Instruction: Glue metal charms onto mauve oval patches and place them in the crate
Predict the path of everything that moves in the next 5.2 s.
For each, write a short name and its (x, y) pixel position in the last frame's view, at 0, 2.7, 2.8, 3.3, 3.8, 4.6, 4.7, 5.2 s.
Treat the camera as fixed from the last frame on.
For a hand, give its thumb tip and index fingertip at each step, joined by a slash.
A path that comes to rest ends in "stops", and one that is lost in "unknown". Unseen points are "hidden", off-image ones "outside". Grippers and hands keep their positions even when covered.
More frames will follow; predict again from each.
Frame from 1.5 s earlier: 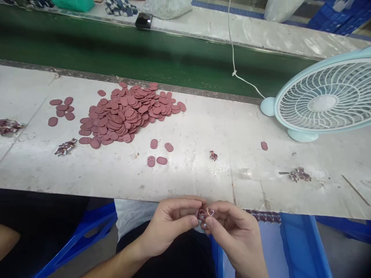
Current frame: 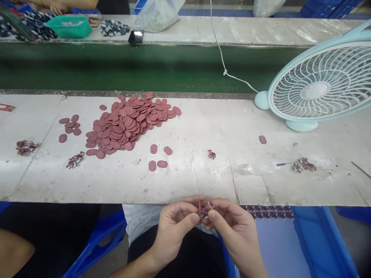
clear glue bottle: (257, 168) (243, 191) (240, 202) (239, 202) (237, 207) (221, 213) (223, 213) (225, 214)
mauve oval patch: (162, 164) (179, 202) (182, 205) (177, 207) (179, 209) stops
left hand: (197, 215)/(197, 215) (177, 203)/(181, 193) (181, 206)/(185, 194) (181, 219)/(182, 196) (181, 214)/(183, 194) (184, 219)/(185, 201) stops
right hand: (209, 211)/(208, 207) (248, 194)/(227, 183) (230, 201)/(222, 190) (232, 202)/(219, 193) (228, 207)/(218, 196) (201, 209)/(206, 199) (203, 208)/(207, 199) (206, 211)/(208, 201)

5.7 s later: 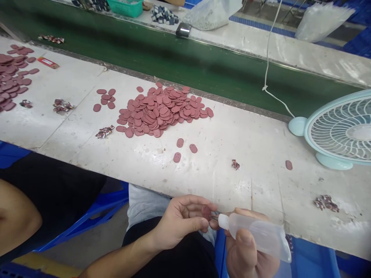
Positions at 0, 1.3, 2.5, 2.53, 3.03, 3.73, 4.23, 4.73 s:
clear glue bottle: (257, 235) (278, 190) stops
mauve oval patch: (206, 213) hidden hidden hidden (360, 261) (285, 257) (286, 255) (280, 254)
metal charm: (235, 164) (236, 177) (224, 206) (227, 205) (299, 249) (256, 249) (259, 248) (260, 249)
mauve oval patch: (177, 158) (177, 158) (177, 158) (177, 158) (179, 155) (186, 168) (187, 168) (183, 166)
left hand: (210, 224)/(211, 205) (194, 206)/(196, 196) (209, 216)/(206, 217) (209, 218)/(207, 217) (179, 164)/(185, 158) (193, 169)/(189, 163) (198, 170)/(188, 163) (191, 167)/(186, 160)
right hand: (238, 225)/(238, 215) (235, 180)/(235, 178) (213, 212)/(213, 208) (215, 212)/(215, 208) (281, 250)/(279, 243) (240, 243)/(238, 240) (242, 242)/(239, 239) (232, 241)/(230, 239)

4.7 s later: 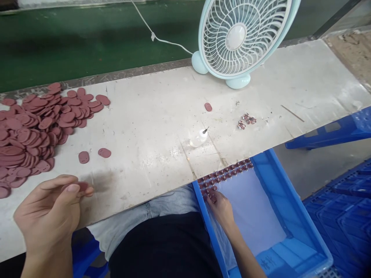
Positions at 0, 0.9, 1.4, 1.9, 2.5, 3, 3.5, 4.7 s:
mauve oval patch: (211, 195) (209, 196) (208, 197) (203, 207) hidden hidden hidden hidden
metal charm: (211, 195) (209, 196) (208, 197) (203, 207) hidden hidden hidden hidden
mauve oval patch: (82, 187) (83, 186) (82, 187) (84, 187) hidden hidden outside hidden
bunch of metal charms: outside outside outside outside outside (14, 81) outside hidden
left hand: (85, 183)/(74, 180) (84, 184)/(74, 179) (84, 185)/(74, 179) (78, 184)/(76, 186) (70, 186)/(79, 180) unknown
right hand: (209, 195)/(209, 194) (210, 200)/(211, 198) (209, 200)/(212, 201) unknown

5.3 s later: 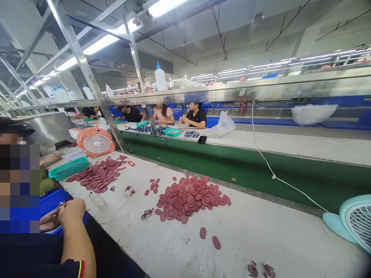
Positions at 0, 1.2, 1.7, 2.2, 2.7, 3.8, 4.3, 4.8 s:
mauve oval patch: hidden outside outside outside outside outside (202, 258) (209, 270)
metal charm: hidden (172, 174) (172, 174) (172, 174) (172, 174) (172, 174) (172, 174) (206, 175)
left hand: (183, 243)/(195, 247) outside outside outside outside outside (199, 257)/(206, 255) unknown

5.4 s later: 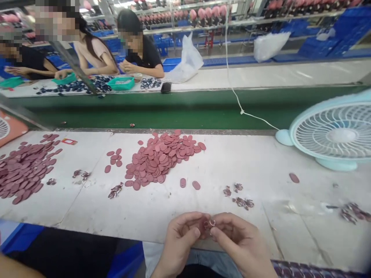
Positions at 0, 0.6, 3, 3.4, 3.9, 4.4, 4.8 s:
mauve oval patch: (205, 225) (217, 237) outside outside outside hidden hidden
metal charm: (211, 224) (220, 233) outside outside outside hidden hidden
mauve oval patch: (183, 183) (183, 183) hidden hidden hidden (189, 217) (195, 222)
metal charm: (132, 125) (132, 125) (132, 125) (132, 125) (132, 125) (132, 125) (211, 129)
left hand: (200, 229)/(201, 216) (214, 240)/(212, 242) unknown
right hand: (212, 230)/(210, 229) (222, 238)/(218, 235) outside outside outside (269, 251)/(266, 249) (203, 124)/(205, 121)

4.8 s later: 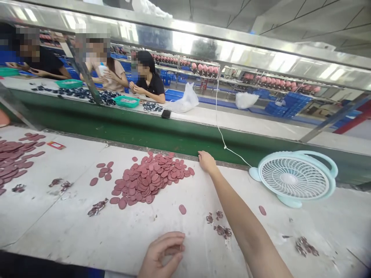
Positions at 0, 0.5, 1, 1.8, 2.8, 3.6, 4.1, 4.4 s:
clear glue bottle: (271, 236) (271, 236) (271, 236) (272, 240) (236, 271) (251, 271) outside outside
mauve oval patch: (177, 249) (179, 248) (178, 249) (196, 261) outside (207, 271) (205, 272) (204, 273)
bunch of metal charms: (219, 225) (219, 225) (222, 213) (221, 227) stops
metal charm: (199, 155) (214, 186) (220, 202) stops
left hand: (180, 252)/(184, 242) (179, 254)/(185, 243) (179, 254)/(184, 244) (192, 259)/(194, 251) (212, 276)/(212, 275) (202, 267)/(207, 261) (200, 271)/(208, 265) (200, 271)/(207, 263)
right hand: (195, 152)/(197, 149) (212, 185)/(211, 184) (213, 239)/(211, 216) (278, 235)/(263, 225) (243, 266)/(223, 262) (251, 274)/(237, 261) (233, 269)/(232, 260) (229, 269)/(230, 260)

